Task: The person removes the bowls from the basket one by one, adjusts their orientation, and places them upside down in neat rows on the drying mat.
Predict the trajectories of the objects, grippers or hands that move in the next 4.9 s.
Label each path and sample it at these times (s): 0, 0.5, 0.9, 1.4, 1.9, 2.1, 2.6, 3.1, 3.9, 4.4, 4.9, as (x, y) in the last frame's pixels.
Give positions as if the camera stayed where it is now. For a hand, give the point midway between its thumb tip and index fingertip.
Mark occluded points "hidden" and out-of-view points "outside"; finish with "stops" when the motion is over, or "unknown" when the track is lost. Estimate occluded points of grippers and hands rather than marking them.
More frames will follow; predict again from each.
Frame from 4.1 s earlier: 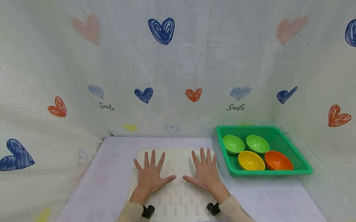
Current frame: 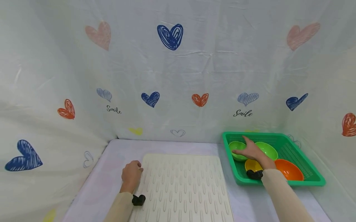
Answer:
small green bowl: (239, 150) (239, 151) (238, 150) (237, 150) (237, 149) (238, 148) (239, 143) (235, 143) (214, 157) (204, 171) (204, 176)
right hand: (238, 145) (236, 145) (236, 147) (237, 150) (238, 150) (239, 149) (239, 143) (235, 142) (211, 156) (201, 170) (200, 175)

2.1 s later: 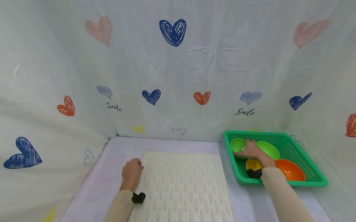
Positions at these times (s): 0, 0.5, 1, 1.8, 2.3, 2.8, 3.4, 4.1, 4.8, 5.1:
small green bowl: (240, 147) (241, 143) (237, 143) (216, 156) (205, 170) (205, 175) (199, 176) (190, 177) (187, 179) (186, 179)
left hand: (139, 168) (139, 168) (139, 168) (138, 169) (138, 170) (139, 170) (138, 169) (178, 168) (180, 173) (179, 173)
right hand: (241, 148) (241, 142) (236, 141) (213, 155) (202, 169) (200, 175) (195, 175) (186, 176) (182, 178) (182, 178)

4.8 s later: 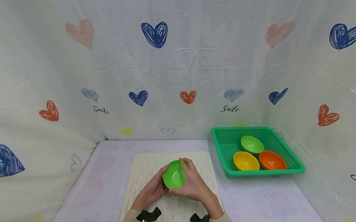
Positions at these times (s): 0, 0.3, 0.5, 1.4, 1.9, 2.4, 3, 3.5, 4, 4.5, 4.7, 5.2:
small green bowl: (175, 175) (174, 175) (174, 174) (171, 172) (164, 172) (156, 174) (147, 170) (145, 167) stops
left hand: (170, 171) (169, 171) (168, 172) (167, 178) (158, 175) (149, 177) (139, 172) (137, 170) (132, 164) (127, 167) (128, 171) (128, 172)
right hand: (172, 176) (172, 176) (171, 173) (170, 166) (163, 171) (158, 174) (148, 171) (146, 168) (147, 167) (148, 168) (147, 168) (153, 156)

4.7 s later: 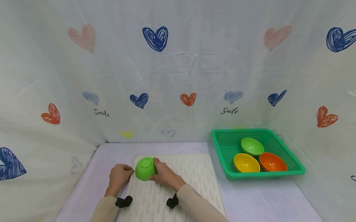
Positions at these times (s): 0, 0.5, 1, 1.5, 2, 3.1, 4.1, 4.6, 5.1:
small green bowl: (252, 147) (252, 147) (252, 147) (252, 147) (250, 145) (247, 139) (220, 145) (197, 155) (185, 165)
right hand: (148, 170) (154, 158) (207, 127) (248, 131) (253, 141) (246, 138) (220, 145) (195, 156) (183, 165)

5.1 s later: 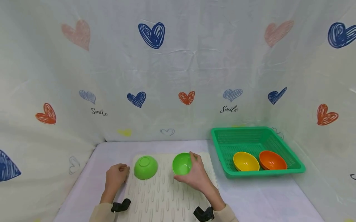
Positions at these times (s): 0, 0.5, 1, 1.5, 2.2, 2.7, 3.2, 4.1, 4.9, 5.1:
small green bowl: (184, 165) (178, 168) (176, 172) (174, 175) (175, 176) (170, 164) (176, 169) (175, 169) (173, 167) (172, 167)
left hand: (125, 169) (142, 160) (164, 167) (168, 173) (168, 174) (167, 167) (172, 178) (168, 173) (165, 170) (165, 170)
right hand: (181, 164) (175, 168) (172, 172) (172, 176) (173, 174) (185, 160) (180, 169) (177, 171) (173, 169) (173, 169)

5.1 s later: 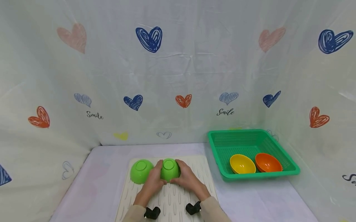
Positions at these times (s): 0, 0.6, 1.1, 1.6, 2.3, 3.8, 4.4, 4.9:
left hand: (162, 173) (162, 172) (145, 157) (120, 172) (122, 185) stops
right hand: (170, 172) (170, 172) (170, 173) (169, 173) (171, 164) (234, 141) (237, 154) (239, 156)

